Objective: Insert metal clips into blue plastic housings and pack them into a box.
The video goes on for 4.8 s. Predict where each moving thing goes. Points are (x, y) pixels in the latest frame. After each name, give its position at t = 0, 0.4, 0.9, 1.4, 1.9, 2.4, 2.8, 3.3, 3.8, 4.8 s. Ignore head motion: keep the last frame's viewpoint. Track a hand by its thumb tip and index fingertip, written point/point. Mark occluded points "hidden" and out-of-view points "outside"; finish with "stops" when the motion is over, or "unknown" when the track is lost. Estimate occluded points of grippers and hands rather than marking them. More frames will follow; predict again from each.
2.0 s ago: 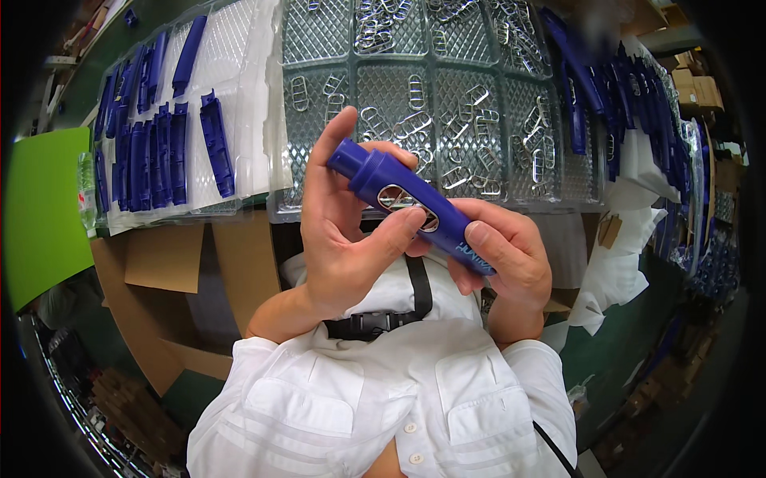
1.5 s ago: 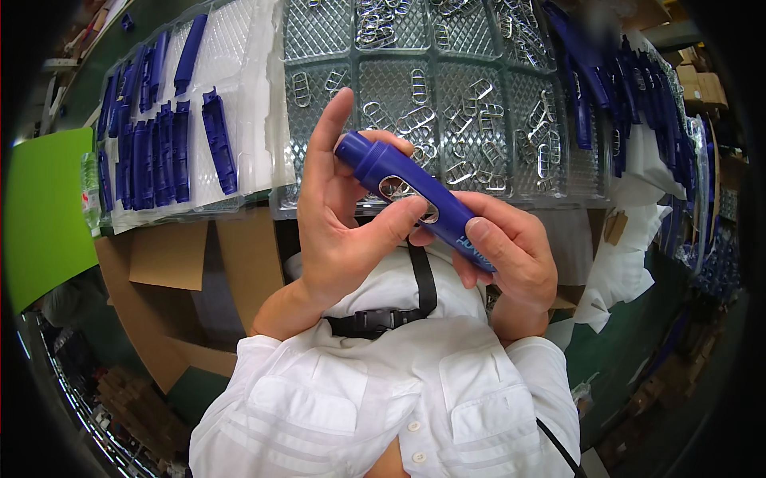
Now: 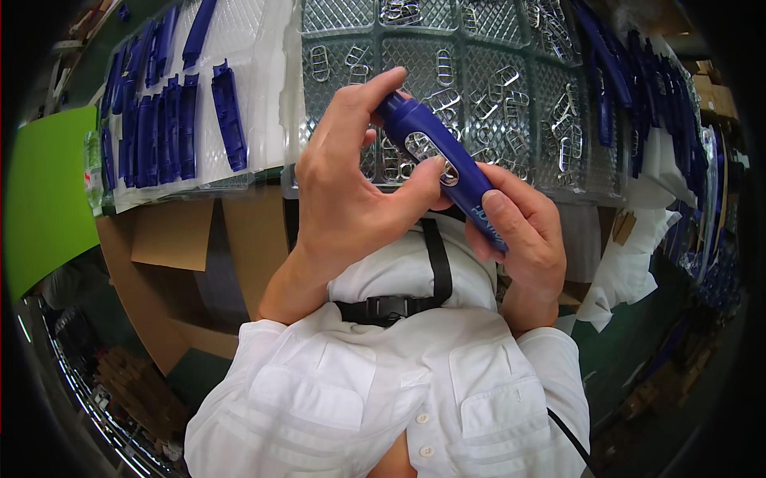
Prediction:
blue plastic housing with metal clip: (440, 167) (441, 175) (436, 171) (436, 167) (435, 158) (437, 161) (443, 172) (646, 105) hidden hidden
left hand: (422, 163)/(399, 74) (420, 166)/(399, 91) (416, 162)/(399, 91) (416, 157)/(401, 90) (423, 148)/(401, 77) (414, 155)/(401, 75) (418, 162)/(405, 76) (334, 183)/(225, 92) (173, 307)/(169, 303) (185, 204)/(185, 199)
right hand: (493, 194)/(458, 165) (497, 195)/(457, 173) (496, 189)/(452, 171) (495, 184)/(453, 167) (493, 177)/(452, 160) (495, 182)/(455, 161) (502, 194)/(462, 170) (635, 148)/(662, 138) (580, 41)/(583, 28) (459, 20)/(454, 4)

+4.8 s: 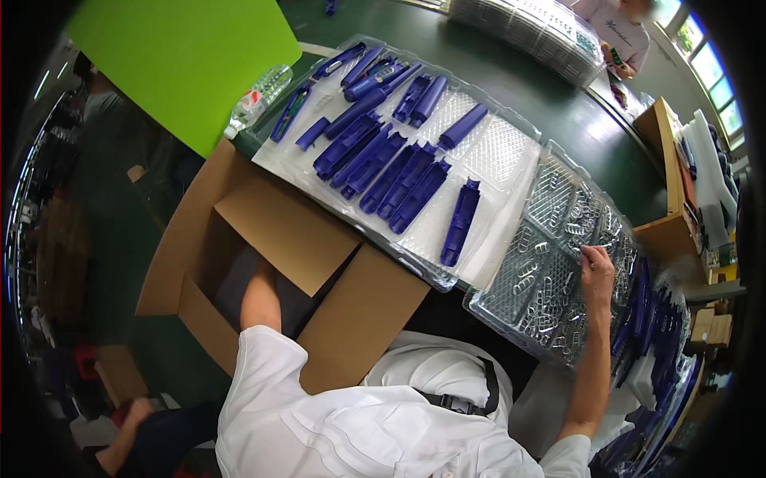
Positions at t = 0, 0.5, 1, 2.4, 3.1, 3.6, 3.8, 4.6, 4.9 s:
blue plastic housing: hidden hidden (313, 254) (557, 349) (560, 344) stops
oval metal clip: (583, 253) (596, 276) (590, 320) (563, 350) (562, 343) (608, 347) (592, 356) (560, 341) (558, 341)
left hand: (278, 201)/(278, 196) (264, 235)/(266, 231) (305, 283)/(322, 236) (535, 360)/(544, 348) (547, 345)/(549, 347) (544, 344)/(554, 335) (543, 346)/(555, 336) (539, 348)/(550, 336) (542, 349)/(549, 340)
right hand: (585, 253)/(588, 242) (599, 279)/(600, 274) (593, 326)/(591, 321) (576, 343)/(589, 342) (573, 348)/(583, 332) (607, 350)/(613, 341) (586, 358)/(599, 347) (571, 340)/(578, 342) (575, 337)/(595, 336)

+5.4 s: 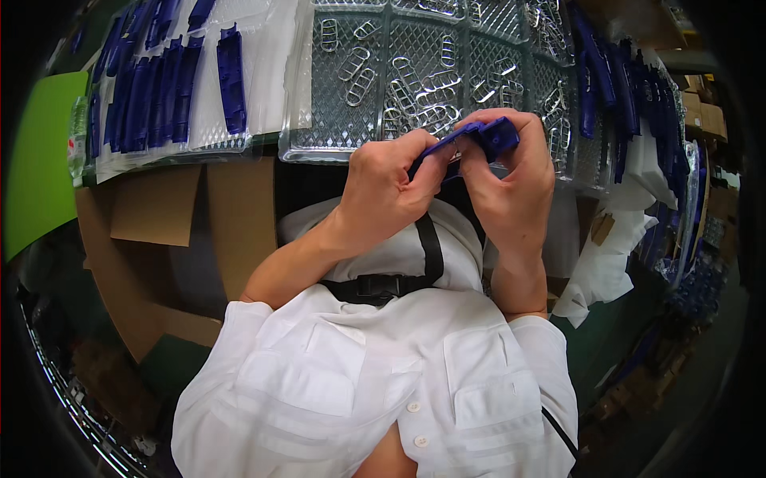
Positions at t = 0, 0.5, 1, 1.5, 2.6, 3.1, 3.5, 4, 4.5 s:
blue plastic housing: (457, 146) (496, 206) (485, 193) (493, 185) (514, 155) (505, 145) (507, 144) (622, 131) (643, 90)
oval metal clip: (455, 153) (519, 207) (510, 195) (514, 186) (518, 153) (511, 137) (513, 140) (622, 119) (643, 83)
left hand: (444, 156)/(442, 158) (444, 233)/(459, 174) (434, 220)/(443, 166) (448, 216)/(452, 166) (475, 221)/(507, 169) (481, 225)/(485, 164) (489, 226)/(491, 167) (392, 172)/(407, 140) (406, 176)/(422, 151)
right hand: (468, 141)/(481, 120) (535, 204)/(561, 177) (514, 185)/(539, 154) (523, 170)/(543, 127) (511, 193)/(508, 148) (515, 176)/(501, 133) (519, 175)/(502, 131) (617, 143)/(628, 128) (648, 94)/(656, 83)

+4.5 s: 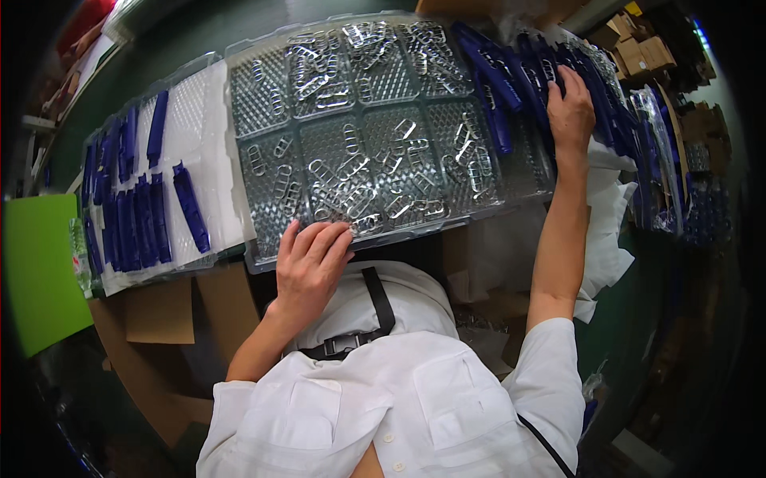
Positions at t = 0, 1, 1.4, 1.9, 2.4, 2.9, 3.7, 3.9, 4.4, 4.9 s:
blue plastic housing: hidden hidden hidden hidden (244, 294) (335, 265) (345, 269) (348, 261) (352, 266) (372, 276)
oval metal clip: hidden hidden (368, 201) (375, 226) (400, 256) (332, 277) (344, 272) (348, 267) (356, 262) (381, 267)
left hand: (346, 255)/(349, 232) (127, 307)/(126, 293) (236, 195)/(241, 185) (172, 310)/(177, 299) (250, 311)/(255, 290) (329, 288)/(341, 264) (341, 296)/(350, 275) (342, 277)/(346, 280) (340, 294)/(345, 254) (357, 309)/(345, 263)
right hand: (557, 80)/(561, 64) (374, 108)/(364, 98) (390, 201)/(378, 188) (397, 220)/(386, 206) (413, 246)/(406, 227) (352, 260)/(344, 252) (349, 255)/(349, 229) (354, 253)/(358, 233) (370, 239)/(370, 219) (402, 268)/(394, 217)

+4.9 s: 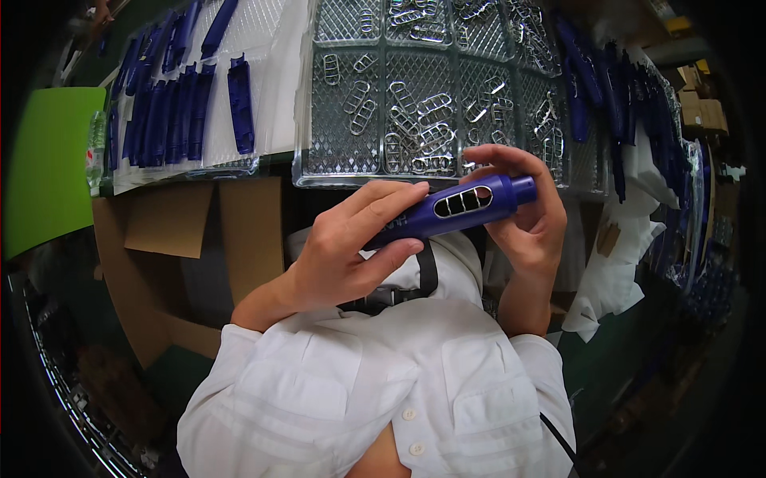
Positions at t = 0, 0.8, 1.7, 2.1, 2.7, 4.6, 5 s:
blue plastic housing: (450, 209) (450, 191) (534, 252) (557, 229) (545, 184) outside outside
oval metal clip: (462, 202) (462, 186) (544, 279) (584, 238) (569, 180) outside outside
left hand: (419, 245)/(428, 185) (421, 229)/(424, 180) (516, 271)/(509, 264) (560, 251)/(551, 247) (552, 206)/(550, 200) (164, 270)/(157, 253) (162, 288)/(165, 282)
right hand: (478, 211)/(492, 151) (471, 199)/(463, 136) (534, 279)/(574, 232) (590, 246)/(591, 208) (580, 183)/(569, 147) outside outside

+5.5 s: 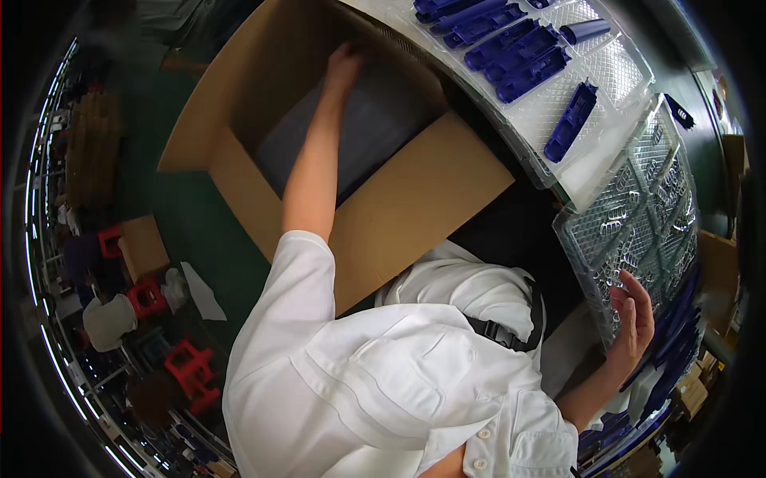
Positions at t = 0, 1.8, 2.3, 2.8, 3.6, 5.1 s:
white foam sheet: (353, 131) (593, 365) (570, 430) (587, 429) stops
small cardboard box of metal clips: (456, 390) (456, 390) (456, 390) (456, 390) (420, 352) (457, 434)
left hand: (354, 58)/(354, 46) (566, 293)/(583, 283) (541, 340)/(546, 353) (537, 347)/(543, 347) (536, 353)/(538, 354) (518, 415)/(525, 416)
right hand: (631, 294)/(629, 272) (528, 401)/(555, 374) (528, 398)/(531, 403) (497, 365)/(505, 372) (402, 327)/(397, 331) (411, 444)/(416, 445)

